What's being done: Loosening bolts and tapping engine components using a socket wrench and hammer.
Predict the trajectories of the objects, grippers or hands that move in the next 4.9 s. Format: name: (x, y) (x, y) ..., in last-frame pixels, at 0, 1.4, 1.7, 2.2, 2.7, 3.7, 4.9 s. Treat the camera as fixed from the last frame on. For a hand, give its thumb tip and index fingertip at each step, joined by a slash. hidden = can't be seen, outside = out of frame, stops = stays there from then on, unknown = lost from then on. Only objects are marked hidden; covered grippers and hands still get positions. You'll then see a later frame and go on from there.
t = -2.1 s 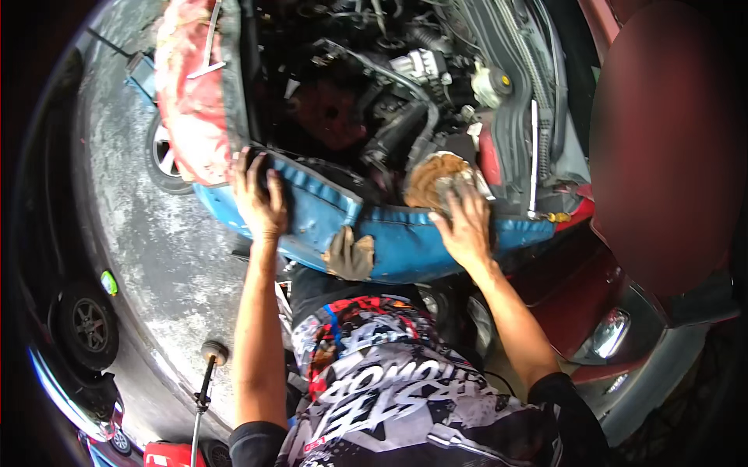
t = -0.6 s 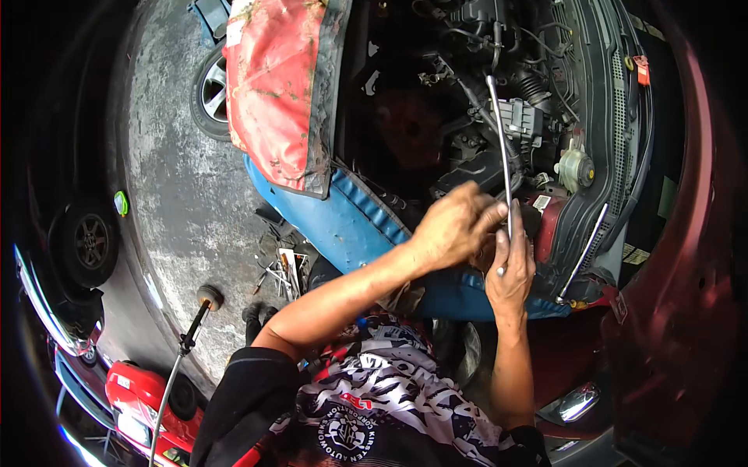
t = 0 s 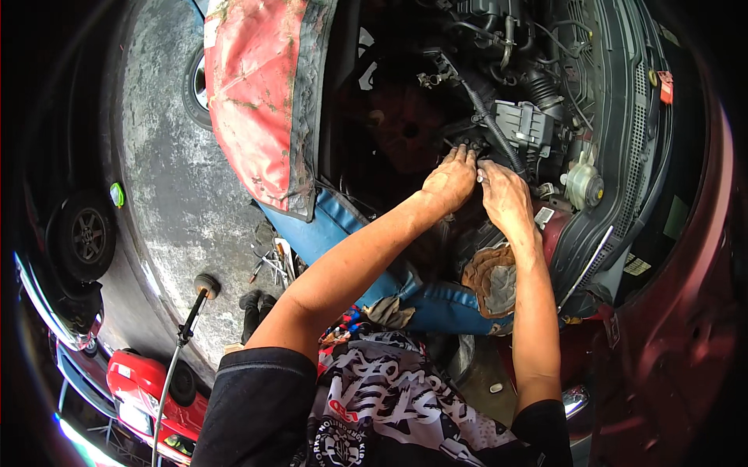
chrome T-handle socket wrench: (477, 173) (486, 146) (487, 146) (481, 144) (481, 143) (475, 143) (467, 142)
left hand: (465, 175)/(468, 149) (466, 153)/(469, 136) (467, 157)/(468, 139) (468, 154)/(469, 138) (462, 151)/(462, 134) (457, 153)/(457, 141) (444, 151)/(447, 142)
right hand: (488, 174)/(487, 167) (503, 157)/(499, 141) (507, 138)/(507, 147) (492, 141)/(500, 157) (496, 127)/(511, 112) (502, 123)/(502, 118) (496, 120)/(487, 142)

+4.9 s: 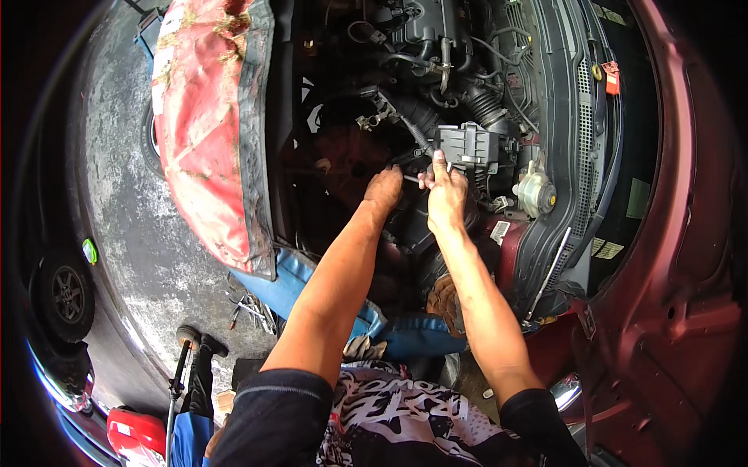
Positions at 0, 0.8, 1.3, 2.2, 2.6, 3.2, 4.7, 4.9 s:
chrome T-handle socket wrench: (411, 179) (419, 179) (417, 183) (431, 186) (419, 187) (429, 194) (429, 193) (419, 192)
left hand: (394, 184)/(396, 175) (415, 185)/(406, 172) (432, 182)/(427, 177) (436, 179)/(431, 181) (429, 174)/(423, 174) (429, 172)/(424, 177) (432, 177)/(425, 176) (424, 167)/(420, 178)
right hand: (438, 152)/(431, 175) (411, 173)/(425, 186) (403, 167)/(428, 191) (419, 182)/(438, 202) (409, 187)/(418, 194) (454, 220)/(435, 197) (450, 158)/(443, 158) (437, 182)/(450, 153)

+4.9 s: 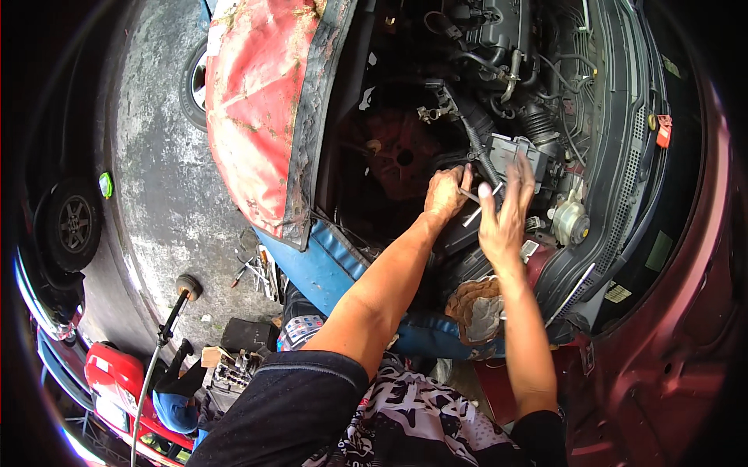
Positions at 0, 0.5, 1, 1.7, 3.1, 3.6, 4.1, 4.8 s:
chrome T-handle socket wrench: (467, 194) (482, 197) (478, 198) (480, 195) (471, 191) (487, 195) (482, 195) (479, 193)
left hand: (475, 171)/(467, 180) (486, 195)/(478, 186) (487, 182)/(476, 190) (483, 194)/(472, 192) (480, 181)/(466, 189) (493, 188)/(483, 186) (492, 185)/(480, 191) (486, 194)/(476, 191)
right hand: (492, 190)/(510, 165) (493, 188)/(492, 191) (510, 183)/(508, 168) (486, 191)/(488, 189) (498, 176)/(500, 162) (490, 176)/(498, 184) (500, 179)/(512, 167) (477, 189)/(480, 179)

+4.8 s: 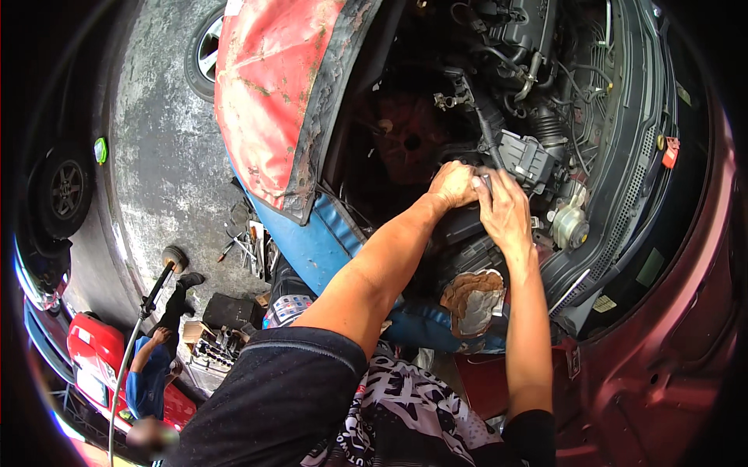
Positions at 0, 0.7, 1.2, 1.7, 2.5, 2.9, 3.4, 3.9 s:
chrome T-handle socket wrench: (479, 183) (480, 195) (478, 189) (406, 279) (565, 222) (532, 178) (534, 167) (535, 168)
left hand: (485, 185)/(475, 182) (487, 183)/(469, 187) (489, 177)/(467, 184) (423, 313)/(430, 297) (359, 206)/(348, 172) (354, 197)/(355, 176) (351, 200)/(355, 185) (370, 200)/(376, 182)
right hand: (480, 178)/(483, 168) (486, 228)/(486, 191) (470, 204)/(493, 192) (498, 345)/(504, 309) (586, 278)/(583, 269) (558, 193)/(560, 190) (565, 188)/(559, 169) (573, 147)/(549, 140)

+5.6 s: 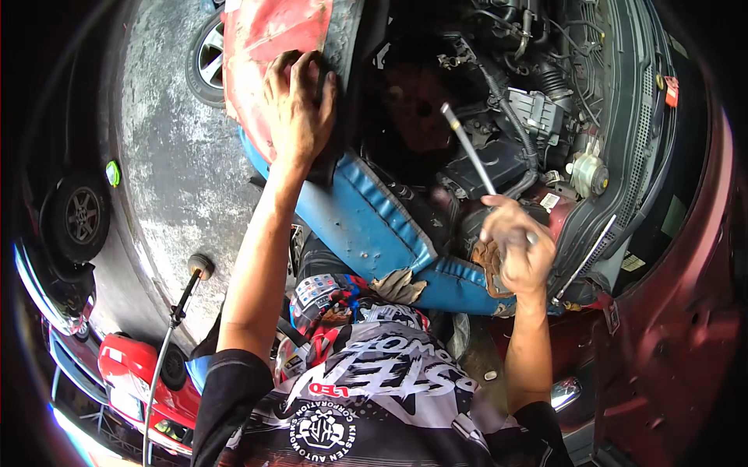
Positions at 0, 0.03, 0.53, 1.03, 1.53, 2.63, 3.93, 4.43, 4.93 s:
chrome T-handle socket wrench: (479, 167) (469, 178) (437, 154) (419, 162) (406, 172) (381, 292) (526, 188) (513, 163) (469, 149)
left hand: (333, 75)/(314, 51) (331, 76)/(313, 52) (331, 80)/(314, 57) (332, 81)/(315, 58) (325, 85)/(311, 61) (399, 293)/(409, 278) (392, 230)/(391, 196) (384, 235)/(382, 203) (381, 243)/(383, 216)
right hand: (515, 226)/(493, 231) (502, 212)/(483, 217) (429, 141)/(433, 165) (409, 164)/(413, 167) (396, 171)/(409, 179) (439, 357)/(439, 338) (526, 214)/(528, 212) (512, 184)/(515, 182) (474, 154)/(479, 152)

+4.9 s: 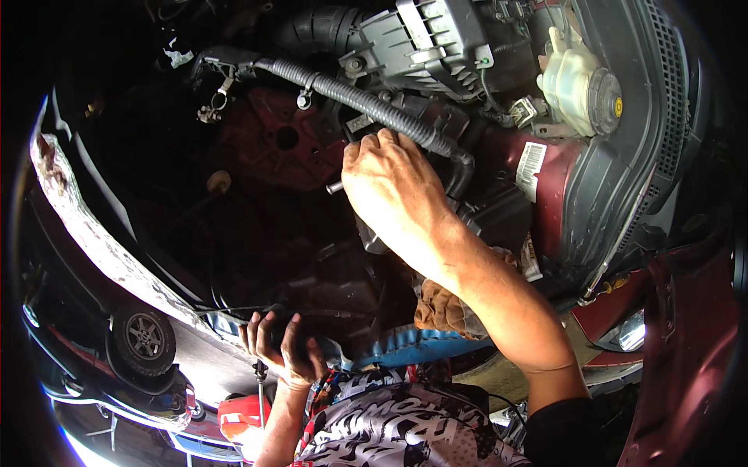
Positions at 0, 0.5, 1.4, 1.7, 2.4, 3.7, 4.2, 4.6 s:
chrome T-handle socket wrench: (348, 169) (344, 164) (357, 119) (349, 124) (350, 129) (310, 298) (302, 294) hidden
left hand: (309, 340)/(294, 316) (309, 346)/(295, 320) (318, 339)/(311, 319) (320, 336)/(316, 319) (328, 334)/(323, 318) (325, 304)/(327, 303) (313, 284)/(312, 282) (304, 280)/(300, 276)
right hand: (360, 169)/(368, 158) (356, 163)/(363, 148) (364, 131)/(364, 113) (355, 139)/(355, 124) (348, 127)/(373, 131) (360, 386)/(338, 369) (384, 375)/(368, 359) (386, 372)/(370, 357)

